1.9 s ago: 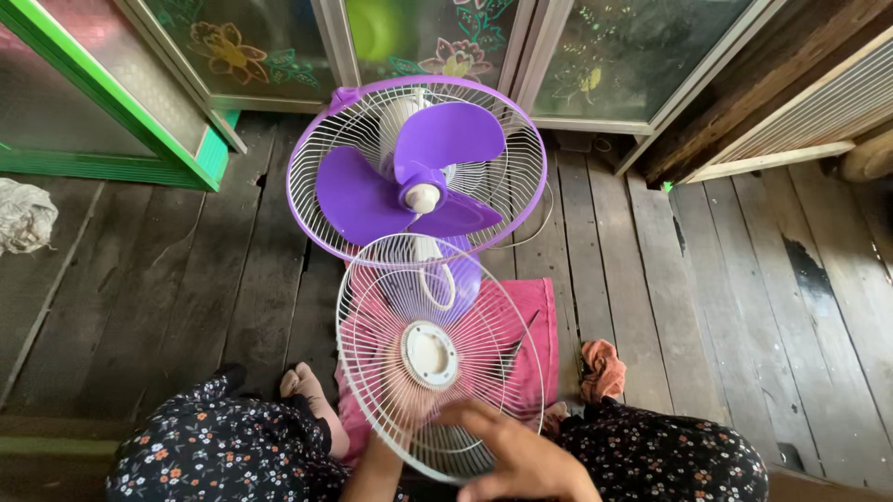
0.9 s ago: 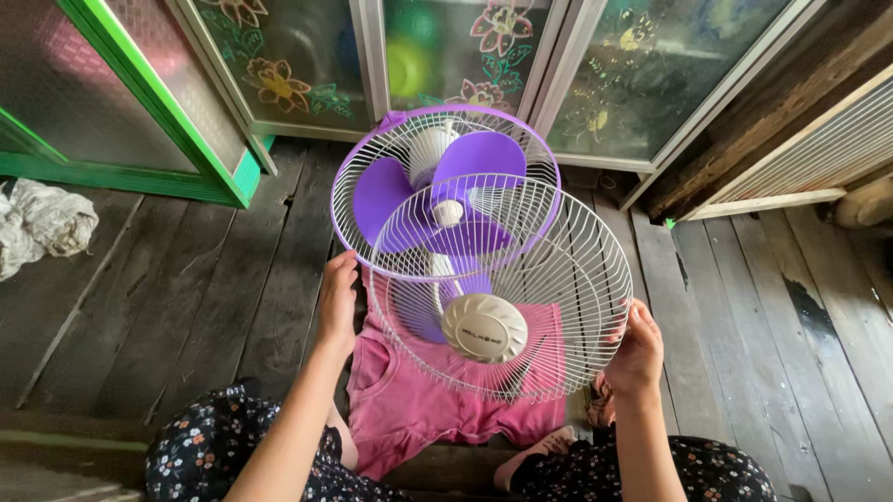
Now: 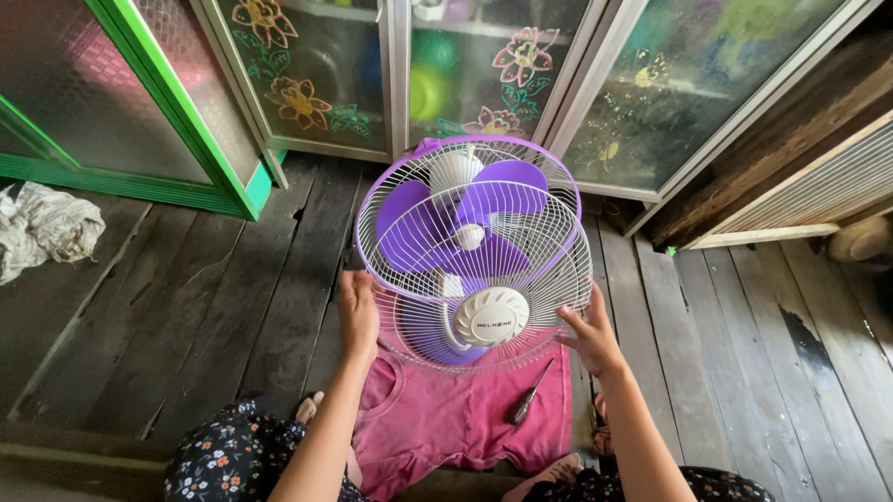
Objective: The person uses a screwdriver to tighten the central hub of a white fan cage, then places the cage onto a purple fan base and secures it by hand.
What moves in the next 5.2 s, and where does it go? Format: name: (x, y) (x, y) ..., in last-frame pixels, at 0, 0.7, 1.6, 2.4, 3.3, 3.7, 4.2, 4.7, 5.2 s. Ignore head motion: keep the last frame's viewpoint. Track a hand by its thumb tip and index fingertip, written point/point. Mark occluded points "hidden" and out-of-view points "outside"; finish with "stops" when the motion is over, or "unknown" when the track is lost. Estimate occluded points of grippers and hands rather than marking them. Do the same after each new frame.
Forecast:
white wire front fan cage: (481, 279) (481, 238) (480, 240) (483, 238) (482, 240) (481, 236) stops
left hand: (361, 273)/(371, 279) (390, 270)/(361, 242) (392, 269)/(362, 243) (364, 264)/(363, 245) (366, 257)/(361, 254) (364, 256)/(362, 249) (364, 235)/(359, 224) (388, 194)/(388, 165) (434, 156)/(432, 146)
right hand: (562, 310)/(583, 277) (565, 274)/(597, 235) (562, 271)/(592, 235) (561, 269)/(592, 234) (557, 270)/(591, 237) stops

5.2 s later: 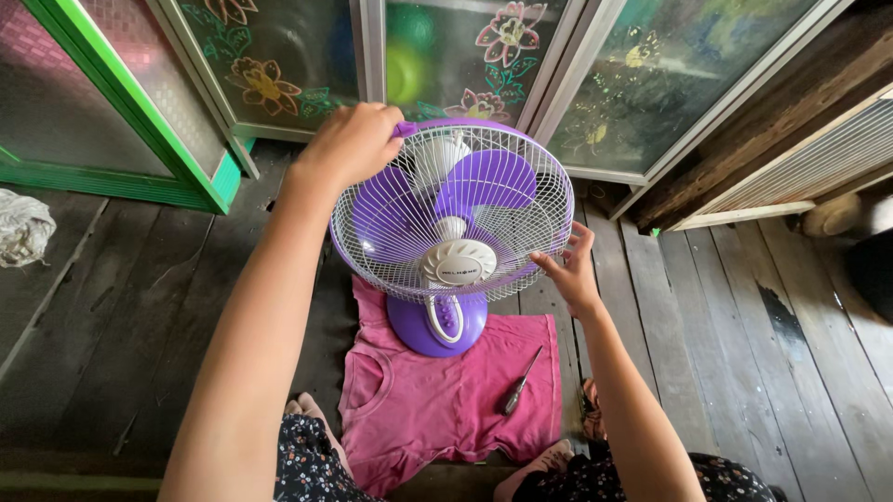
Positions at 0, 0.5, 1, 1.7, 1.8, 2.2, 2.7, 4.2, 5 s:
left hand: (400, 142)/(398, 132) (406, 205)/(385, 136) (385, 256)/(315, 192) (387, 258)/(317, 192) (387, 255)/(316, 196) (377, 251)/(327, 221) (366, 246)/(325, 217) (500, 156)/(496, 130) (488, 219)/(469, 141)
right hand: (531, 255)/(569, 225) (532, 259)/(568, 226) (562, 242)/(564, 217) (564, 245)/(558, 237) (564, 244)/(560, 235) (564, 248)/(565, 245) (558, 257)/(564, 256) (557, 253)/(561, 244) (558, 257)/(560, 247)

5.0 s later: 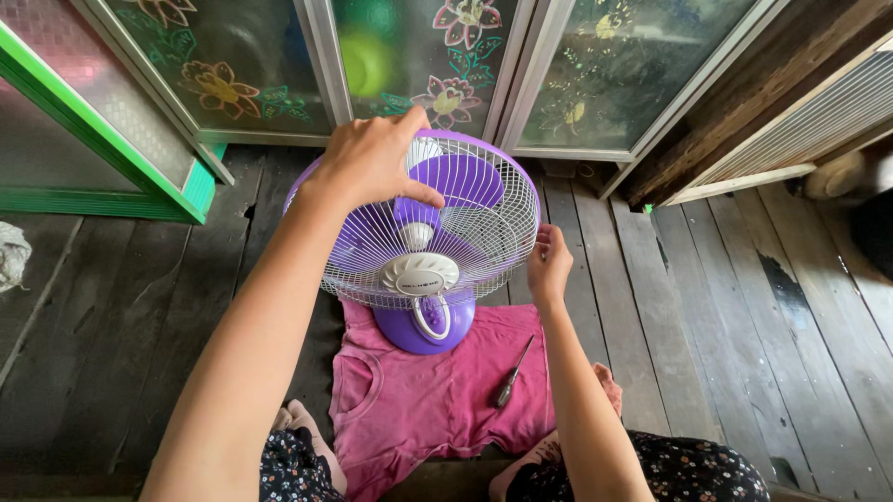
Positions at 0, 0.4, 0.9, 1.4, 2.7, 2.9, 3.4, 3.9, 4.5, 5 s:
left hand: (444, 211)/(418, 128) (424, 200)/(395, 107) (350, 223)/(305, 173) (344, 259)/(296, 207) (338, 259)/(292, 231) (301, 266)/(302, 251) (428, 308)/(425, 296) (428, 306)/(425, 297) (424, 303)/(422, 295) (406, 299)/(404, 290)
right hand: (536, 241)/(538, 231) (536, 240)/(539, 229) (538, 241)/(538, 230) (536, 243)/(537, 231) (496, 274)/(496, 262) (497, 276)/(496, 264) (500, 286)/(500, 274) (497, 283)/(497, 271) (480, 295)/(479, 281) (481, 292)/(477, 277)

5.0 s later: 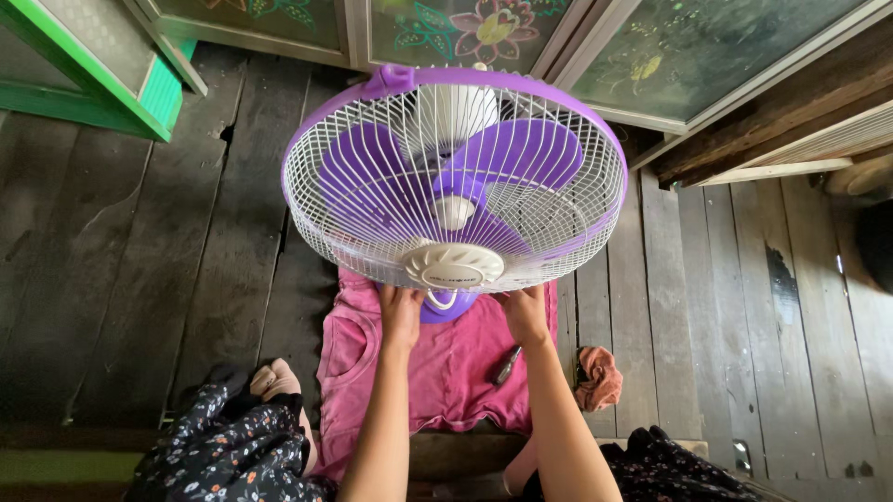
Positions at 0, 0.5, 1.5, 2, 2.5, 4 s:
left hand: (414, 277)/(412, 265) (414, 279)/(409, 265) (418, 282)/(414, 267) (428, 285)/(419, 266) (445, 282)/(439, 266) (441, 276)/(442, 265)
right hand: (503, 280)/(501, 262) (497, 282)/(501, 262) (504, 285)/(504, 270) (503, 284)/(503, 268) (505, 279)/(504, 268) (561, 262)/(561, 241)

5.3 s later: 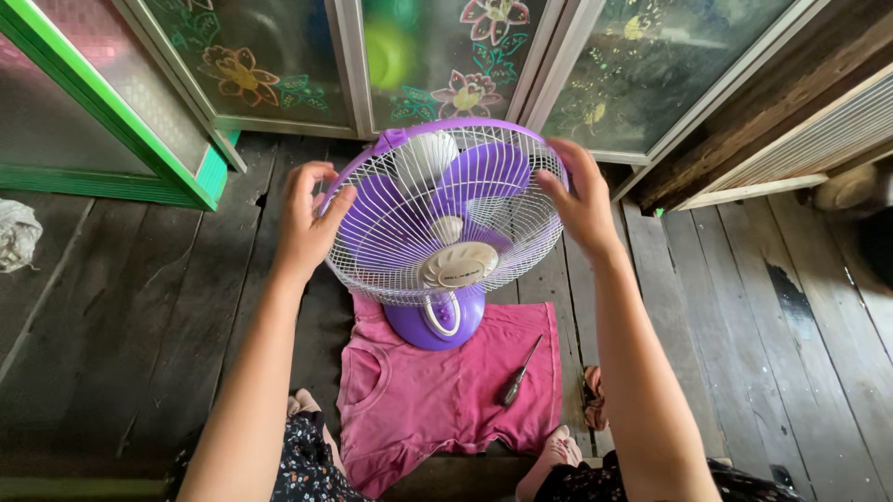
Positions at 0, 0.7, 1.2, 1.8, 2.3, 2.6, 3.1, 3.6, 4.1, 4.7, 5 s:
white wire front fan cage: (448, 223) (441, 229) (442, 228) (450, 226) (448, 227) (448, 229) (437, 225) (452, 213) (463, 211) (463, 221) (458, 239)
purple table fan: (445, 230) (435, 235) (436, 236) (442, 233) (442, 233) (442, 235) (436, 232) (447, 222) (459, 212) (458, 219) (452, 229)
black-handled screwdriver: (520, 372) (520, 372) (520, 372) (520, 372) (520, 372) (520, 372) (520, 372) (520, 372) (527, 366) (528, 367) (530, 356)
left hand: (355, 193)/(332, 171) (387, 228)/(348, 165) (388, 226)/(353, 166) (395, 234)/(362, 171) (384, 235)/(361, 173) (382, 238)/(361, 173) (312, 212)/(308, 199) (391, 142)/(382, 117) (398, 146)/(393, 137) (395, 167)/(390, 155) (405, 188)/(400, 175)
right hand: (535, 179)/(545, 146) (445, 136)/(445, 120) (462, 138)/(461, 122) (397, 154)/(403, 143) (407, 146)/(418, 137) (412, 142)/(422, 133) (515, 151)/(502, 136) (514, 337)/(517, 321) (486, 402)/(495, 381) (498, 392)/(499, 383) (524, 372)/(529, 360)

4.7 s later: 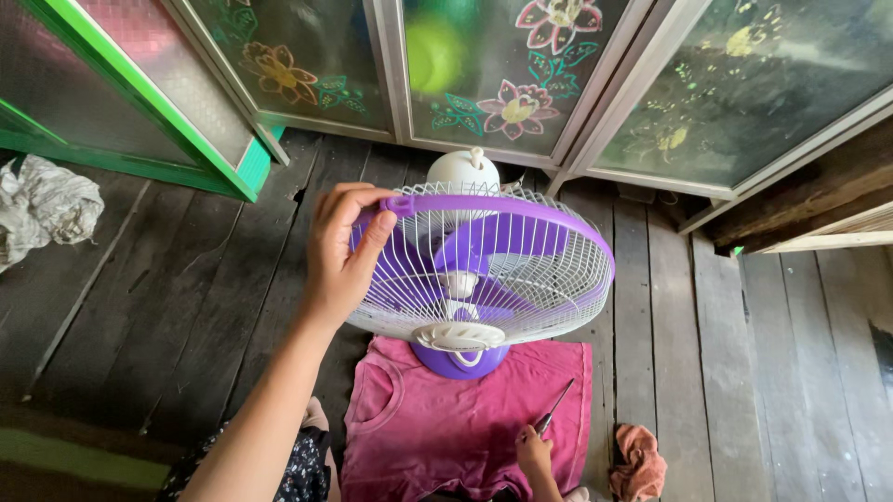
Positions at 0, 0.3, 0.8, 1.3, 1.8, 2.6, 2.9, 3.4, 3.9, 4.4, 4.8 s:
white wire front fan cage: (467, 279) (458, 301) (448, 308) (440, 311) stops
purple table fan: (462, 276) (452, 289) (441, 301) (432, 308) stops
black-handled screwdriver: (550, 413) (551, 407) (665, 272) (419, 378) (398, 337) (392, 324) (400, 324) (385, 320) (398, 333) (386, 331) (381, 338)
left hand: (394, 214)/(391, 198) (402, 239)/(399, 222) (414, 247)/(414, 231) (415, 252)/(416, 233) (417, 250)/(416, 231) (418, 252)/(416, 231) (419, 251)/(416, 233) (417, 253)/(414, 234) stops
right hand: (514, 433)/(518, 422) (545, 418)/(553, 405) (681, 301)/(686, 295) (617, 281)/(621, 236) (593, 264)/(595, 224) (598, 256)/(601, 229) (597, 267)/(594, 227) (603, 246)/(601, 228) (598, 264)/(591, 231) stops

